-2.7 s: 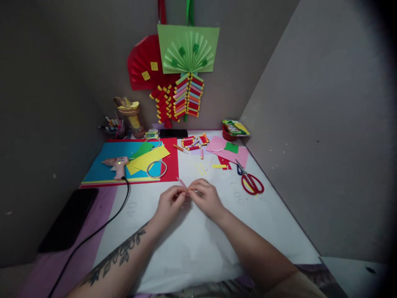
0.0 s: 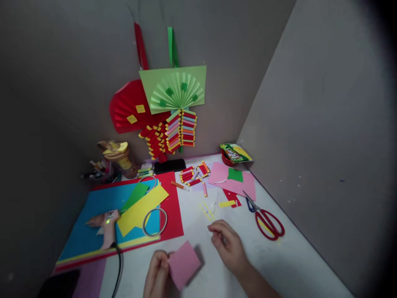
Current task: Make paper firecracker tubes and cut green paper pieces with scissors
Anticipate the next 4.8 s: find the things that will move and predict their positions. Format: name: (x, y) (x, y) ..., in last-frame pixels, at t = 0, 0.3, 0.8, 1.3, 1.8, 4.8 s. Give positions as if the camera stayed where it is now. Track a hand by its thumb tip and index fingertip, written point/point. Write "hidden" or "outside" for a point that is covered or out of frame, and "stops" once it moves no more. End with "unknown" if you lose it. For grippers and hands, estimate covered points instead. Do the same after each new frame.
pink paper square: (184, 264) (194, 269) (194, 263) (196, 259) (194, 258) outside
left hand: (166, 259)/(167, 267) (180, 267)/(180, 270) (185, 262)/(183, 262) (188, 261)/(185, 254) (184, 259)/(183, 256) outside
right hand: (213, 235)/(208, 230) (200, 260)/(198, 247) (198, 255)/(202, 256) (204, 246)/(205, 249) (204, 248)/(206, 253) unknown

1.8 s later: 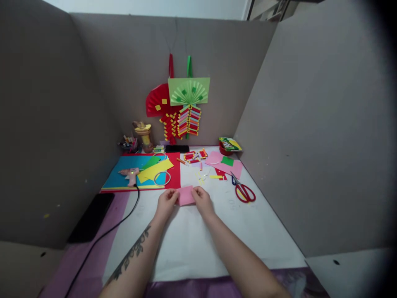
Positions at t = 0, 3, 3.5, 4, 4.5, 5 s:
pink paper square: (185, 195) (169, 234) (171, 216) (179, 197) (181, 199) (179, 194)
left hand: (179, 193)/(179, 195) (160, 225)/(160, 233) (163, 209)/(163, 215) (171, 188)/(171, 193) (174, 189)/(175, 194) (171, 186)/(170, 191)

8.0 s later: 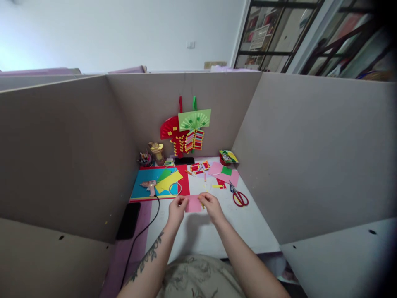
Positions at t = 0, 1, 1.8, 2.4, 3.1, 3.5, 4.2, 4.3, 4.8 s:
pink paper square: (194, 204) (193, 212) (194, 213) (193, 214) (192, 214) (191, 213) (188, 208) stops
thin yellow paper strip: (202, 204) (193, 200) (193, 203) (192, 203) (192, 203) (191, 203) (188, 201) stops
right hand: (199, 196)/(199, 200) (194, 200)/(193, 196) (193, 200)/(195, 197) (192, 201)/(194, 198) (192, 202)/(194, 198) (191, 202)/(193, 198) (195, 198)/(195, 198) stops

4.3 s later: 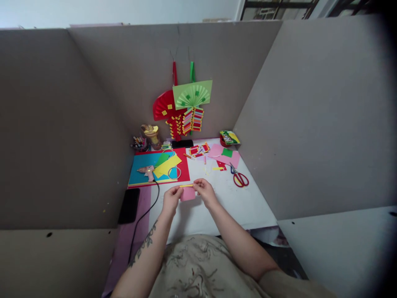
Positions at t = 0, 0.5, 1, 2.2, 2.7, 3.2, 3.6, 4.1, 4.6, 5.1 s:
red-handled scissors: (238, 177) (238, 177) (238, 177) (238, 177) (238, 177) (238, 177) (238, 177) (237, 176) (212, 199) (201, 202)
right hand: (194, 184)/(194, 183) (195, 185)/(195, 186) (197, 186)/(198, 188) (194, 189)/(193, 190) (192, 190)/(191, 192) (196, 188)/(195, 188) (200, 190)/(198, 191) (237, 179)/(240, 176) (206, 198)/(208, 198) (191, 202)/(196, 201)

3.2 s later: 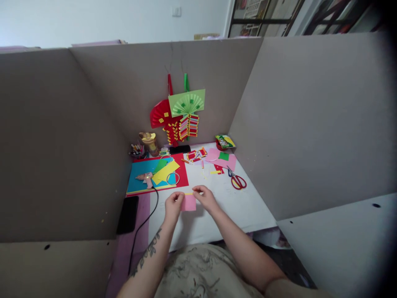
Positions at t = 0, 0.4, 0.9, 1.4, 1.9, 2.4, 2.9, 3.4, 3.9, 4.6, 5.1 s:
pink paper square: (189, 203) (189, 204) (183, 202) (191, 194) (189, 194) (190, 195) (191, 195) (188, 195) (192, 200) (190, 190) (184, 199)
thin yellow paper strip: (189, 195) (190, 196) (183, 193) (189, 186) (187, 186) (189, 186) (190, 186) (185, 187) (193, 192) (183, 189) (184, 207)
red-handled scissors: (236, 180) (236, 180) (235, 179) (210, 203) (200, 206) (200, 204) (201, 202) (233, 185) (237, 188) stops
right hand: (195, 193)/(194, 193) (199, 194)/(197, 195) (235, 182)/(237, 179) (205, 202)/(208, 202) (191, 207)/(195, 206) (192, 203)/(195, 204) (191, 204)/(195, 204) (228, 188)/(231, 188) (193, 193)/(193, 193) (193, 195)/(195, 195) (200, 185)/(198, 186)

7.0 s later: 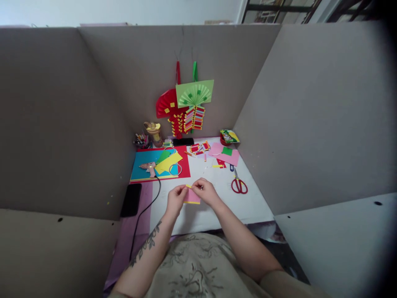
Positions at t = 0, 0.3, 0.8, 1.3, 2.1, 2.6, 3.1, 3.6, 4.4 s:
right hand: (194, 187)/(193, 189) (195, 188)/(194, 191) (195, 189)/(194, 191) (195, 188)/(194, 190) (195, 188)/(194, 190) (196, 187)/(195, 189) (197, 184)/(197, 186) (199, 183)/(201, 185) (194, 186)/(193, 187)

